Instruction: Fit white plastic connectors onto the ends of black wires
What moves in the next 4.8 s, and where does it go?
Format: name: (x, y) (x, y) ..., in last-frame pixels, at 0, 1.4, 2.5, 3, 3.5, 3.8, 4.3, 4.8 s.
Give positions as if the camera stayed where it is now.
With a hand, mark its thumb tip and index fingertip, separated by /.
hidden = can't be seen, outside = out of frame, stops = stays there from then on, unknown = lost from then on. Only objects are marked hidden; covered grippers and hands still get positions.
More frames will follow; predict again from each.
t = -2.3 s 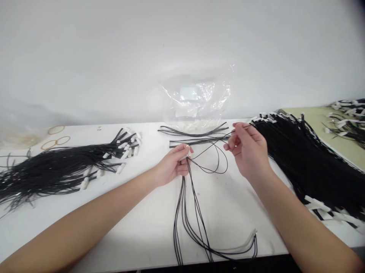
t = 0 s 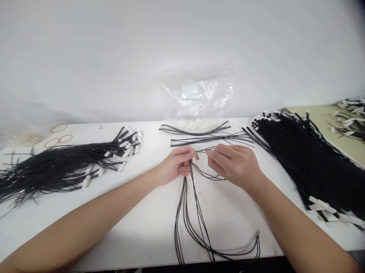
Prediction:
right hand: (216, 155)/(213, 159) (208, 158)/(207, 163) (206, 157)/(204, 158) (203, 165)/(198, 171) (216, 148)/(212, 148) (265, 114)/(258, 117) (268, 113)/(263, 111) (218, 145)/(218, 146)

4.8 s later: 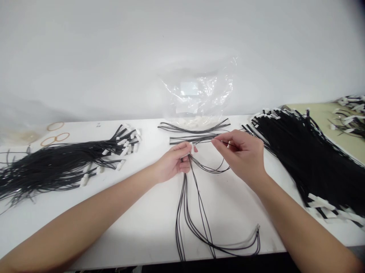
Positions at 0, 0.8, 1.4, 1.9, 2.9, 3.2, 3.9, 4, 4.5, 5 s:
left hand: (193, 146)/(194, 152) (194, 147)/(199, 151) (193, 147)/(198, 148) (195, 148)/(199, 149) (198, 152)/(199, 157) (198, 154)/(199, 160) (197, 156)/(198, 162) (197, 155)/(197, 162) (190, 145)/(192, 151) (190, 145)/(191, 151)
right hand: (218, 143)/(217, 143) (216, 145)/(216, 148) (216, 149)/(217, 154) (214, 148)/(215, 152) (212, 150)/(210, 151) (209, 153)/(207, 154) (209, 153)/(206, 156) (208, 152)/(206, 155) (203, 163)/(203, 167) (201, 161)/(198, 165)

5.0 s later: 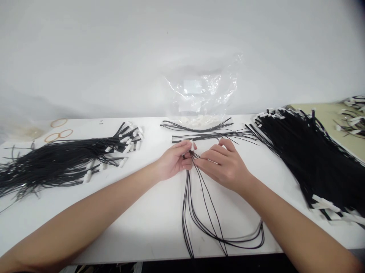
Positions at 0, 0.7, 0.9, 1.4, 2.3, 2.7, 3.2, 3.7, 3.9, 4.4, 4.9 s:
right hand: (204, 159)/(201, 163) (287, 108)/(280, 114) (312, 104)/(297, 113) (243, 130)/(241, 130) (214, 149)/(211, 151) (215, 148)/(212, 150) (214, 147)/(212, 149) (214, 148)/(213, 149) (214, 147)/(212, 149) (214, 148)/(212, 149) (214, 152)/(210, 154)

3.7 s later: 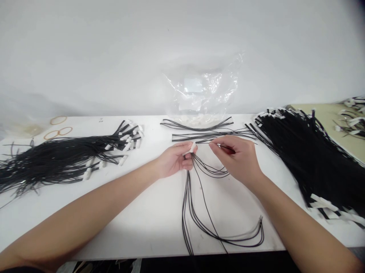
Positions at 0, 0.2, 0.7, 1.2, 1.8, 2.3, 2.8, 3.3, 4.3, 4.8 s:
right hand: (214, 146)/(213, 147) (214, 146)/(212, 147) (214, 146)/(212, 147) (214, 151)/(210, 152) (214, 151)/(211, 154) (214, 151)/(211, 155) (214, 150)/(211, 154) (213, 151)/(210, 155) (215, 151)/(213, 151) (302, 103)/(286, 108)

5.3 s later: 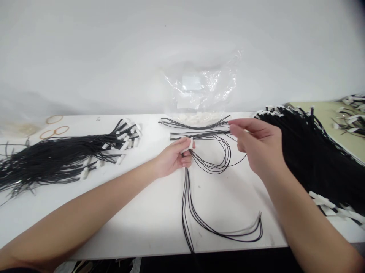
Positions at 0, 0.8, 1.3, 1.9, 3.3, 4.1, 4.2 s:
left hand: (192, 140)/(193, 147) (194, 142)/(193, 149) (194, 142)/(193, 149) (193, 143)/(194, 149) (197, 149)/(196, 157) (187, 138)/(189, 141) (185, 138)/(187, 142)
right hand: (234, 128)/(232, 123) (214, 143)/(214, 144) (215, 142)/(214, 144) (214, 142)/(214, 143) (209, 150)/(205, 153) (211, 152)/(207, 151) (207, 160)/(200, 162)

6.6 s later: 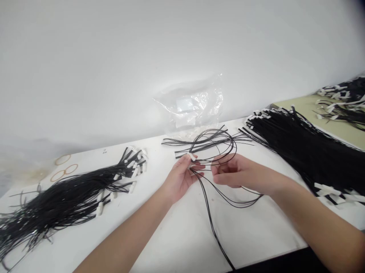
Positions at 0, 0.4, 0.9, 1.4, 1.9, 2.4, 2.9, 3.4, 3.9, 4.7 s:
left hand: (190, 156)/(195, 159) (191, 156)/(196, 159) (194, 157)/(197, 161) (195, 158)/(199, 163) (195, 158)/(199, 165) (196, 159)/(202, 165) (196, 158)/(202, 165) (197, 160)/(203, 166) (198, 160)/(202, 166) (194, 157)/(198, 163)
right hand: (215, 181)/(218, 182) (292, 115)/(276, 113) (249, 135)/(240, 124) (215, 159)/(212, 162) (216, 160)/(213, 162) (220, 164)/(214, 165) (222, 163)/(215, 166) (213, 167)/(210, 169) (209, 166)/(210, 169) (206, 178)/(205, 183)

